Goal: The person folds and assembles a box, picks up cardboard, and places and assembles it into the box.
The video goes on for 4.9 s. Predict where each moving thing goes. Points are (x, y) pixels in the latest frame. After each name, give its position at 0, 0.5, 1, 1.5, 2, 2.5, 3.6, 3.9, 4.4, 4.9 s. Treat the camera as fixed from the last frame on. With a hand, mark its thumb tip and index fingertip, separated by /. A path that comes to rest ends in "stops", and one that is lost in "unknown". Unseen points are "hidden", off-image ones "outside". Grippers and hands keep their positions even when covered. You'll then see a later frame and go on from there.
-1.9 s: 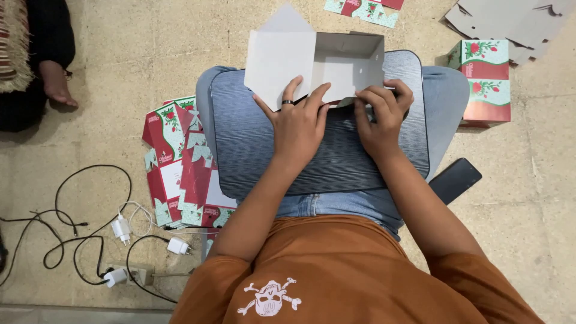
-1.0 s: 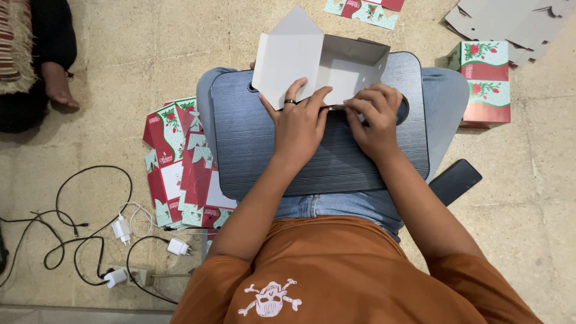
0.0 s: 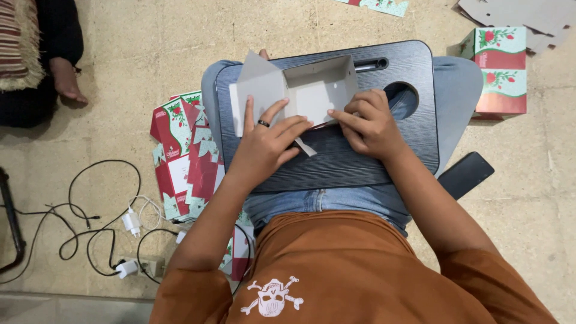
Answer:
red and mint floral gift box: (308, 94) (306, 93) (306, 87) (314, 88) (321, 86) (333, 115) (337, 110) (330, 115) (330, 123) (329, 121)
small cardboard strip: (305, 147) (286, 120) (305, 114) (325, 108) hidden hidden hidden hidden hidden hidden
left hand: (298, 149)/(310, 124) (312, 132)/(313, 129) (306, 119)/(303, 121) (323, 122)/(334, 103) (314, 123)/(316, 121) (293, 129)/(303, 136) (282, 80)/(293, 76) (257, 67)/(286, 64) (305, 82)/(304, 83) (309, 88)/(302, 81)
right hand: (341, 118)/(331, 111) (330, 127)/(315, 118) (334, 118)/(329, 115) (337, 116)/(332, 113) (406, 81)/(401, 68) (378, 78)/(365, 86) (361, 61)/(353, 77) (344, 67)/(337, 72) (338, 97)/(342, 96) (340, 94)/(344, 93)

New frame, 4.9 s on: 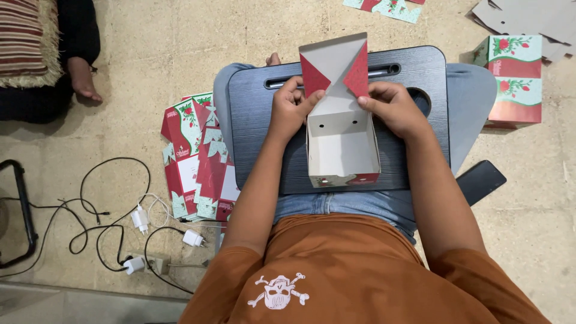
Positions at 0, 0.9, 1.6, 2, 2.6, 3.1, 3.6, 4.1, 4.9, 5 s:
red and mint floral gift box: (340, 126) (343, 135) (342, 144) (344, 146) (347, 151) (347, 153) (341, 152) (345, 146) (335, 141) (340, 141)
small cardboard strip: hidden hidden hidden hidden (319, 87) (332, 80) (333, 77) (328, 78) hidden hidden
left hand: (321, 93)/(314, 87) (303, 80)/(309, 85) (313, 81)/(318, 75) (318, 82)/(322, 83) (334, 89)/(339, 77) (341, 95)/(342, 89) (329, 85)/(339, 78) (317, 83)/(324, 62) (311, 80)/(309, 60) (314, 81)/(312, 61)
right hand: (351, 100)/(355, 98) (357, 91)/(363, 105) (368, 75)/(363, 84) (365, 78)/(359, 76) (349, 92)/(348, 84) (345, 99)/(348, 91) (353, 96)/(348, 72) (367, 76)/(368, 56) (365, 79)/(368, 52) (367, 77)/(372, 48)

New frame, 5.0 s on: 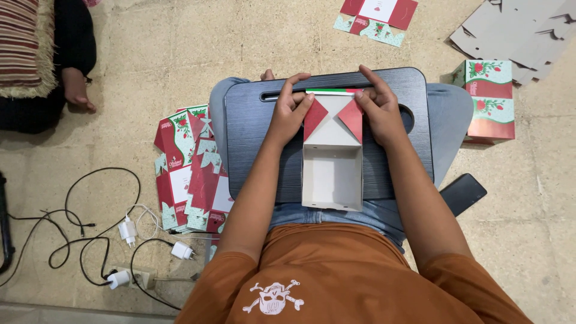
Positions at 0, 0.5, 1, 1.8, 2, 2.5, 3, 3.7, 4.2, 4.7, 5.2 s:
red and mint floral gift box: (333, 153) (332, 135) (338, 123) (334, 130) (336, 133) (330, 137) (338, 121) (330, 152) (328, 156) stops
left hand: (309, 96)/(307, 77) (305, 92)/(297, 73) (310, 93)/(299, 74) (318, 94)/(320, 102) (310, 95)/(314, 106) (311, 91)/(314, 93) (312, 94)/(312, 86) (313, 96)/(314, 87) (312, 92)/(313, 89) (327, 103)/(321, 101) (329, 106)/(328, 104)
right hand: (358, 94)/(363, 68) (364, 87)/(375, 66) (351, 99)/(368, 64) (355, 94)/(355, 82) (354, 97)/(354, 97) (353, 93)/(353, 87) (354, 91)/(355, 82) (353, 92)/(348, 86) (351, 92)/(347, 82) (337, 106)/(340, 99) (336, 107)/(335, 106)

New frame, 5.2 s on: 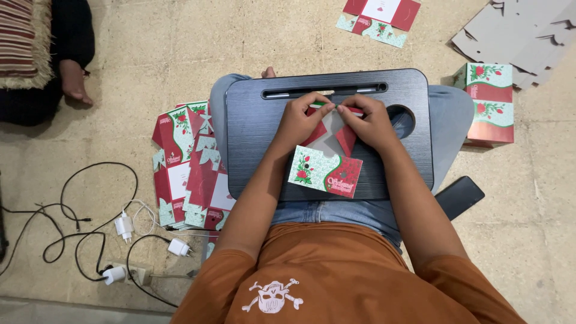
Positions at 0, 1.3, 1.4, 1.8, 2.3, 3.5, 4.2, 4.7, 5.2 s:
red and mint floral gift box: (327, 157) (324, 149) (323, 147) (334, 131) (337, 128) (324, 126) (347, 83) (337, 102) (325, 107)
left hand: (332, 106)/(331, 105) (304, 86)/(307, 104) (305, 89)/(308, 103) (311, 92)/(311, 98) (314, 99)/(305, 70) (300, 86)/(293, 71) (332, 132)/(284, 68) (318, 128)/(305, 75) (286, 112)/(292, 77)
right hand: (340, 107)/(339, 106) (346, 100)/(349, 107) (340, 105)/(343, 110) (352, 102)/(362, 82) (366, 91)/(360, 96) (346, 111)/(377, 65) (378, 89)/(409, 68) (368, 121)/(362, 83) (348, 121)/(353, 82)

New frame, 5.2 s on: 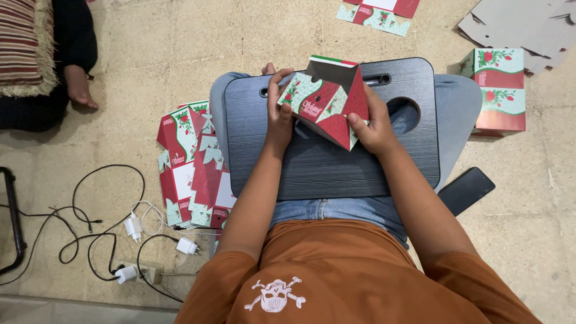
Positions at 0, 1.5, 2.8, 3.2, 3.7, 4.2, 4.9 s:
red and mint floral gift box: (324, 102) (328, 92) (331, 95) (333, 96) (330, 95) (309, 86) (313, 90)
left hand: (284, 109)/(290, 72) (307, 116)/(280, 69) (339, 132)/(287, 69) (338, 126)/(287, 68) (337, 128)/(286, 68) (274, 84)/(309, 66) (302, 108)/(275, 69)
right hand: (348, 115)/(352, 74) (327, 121)/(364, 84) (340, 120)/(344, 80) (359, 107)/(356, 75) (355, 108)/(350, 85) (338, 115)/(334, 89) (333, 130)/(338, 77)

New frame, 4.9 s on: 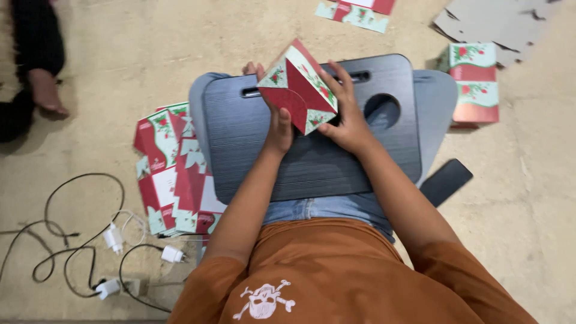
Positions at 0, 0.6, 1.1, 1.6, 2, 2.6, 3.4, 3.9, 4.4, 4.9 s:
red and mint floral gift box: (298, 87) (523, 90) (476, 145) (472, 122) (469, 97) (457, 82) (448, 74) (446, 70) (433, 67) (434, 69)
closed red and mint floral box: (476, 103) (476, 103) (476, 103) (486, 80) (471, 58) (453, 48) (450, 47) (443, 41) stops
closed red and mint floral box: (472, 62) (472, 62) (472, 62) (473, 41) (457, 22) (445, 11) (443, 10) stops
small cardboard strip: hidden (300, 86) (307, 88) (308, 88) (308, 87) (309, 87) (315, 85) stops
left hand: (287, 107)/(258, 67) (296, 93)/(295, 69) (295, 93)/(299, 76) (302, 93)/(304, 79) (304, 92)/(307, 80) (306, 92)/(310, 82) (309, 94)/(314, 87) stops
right hand: (319, 127)/(322, 73) (478, 125)/(541, 102) (450, 167)/(482, 159) (443, 146)/(468, 133) (437, 124)/(461, 109) (441, 110)/(455, 94) (448, 86)/(465, 70) (447, 78)/(463, 61) (441, 75)/(443, 58) (420, 59)/(421, 47)

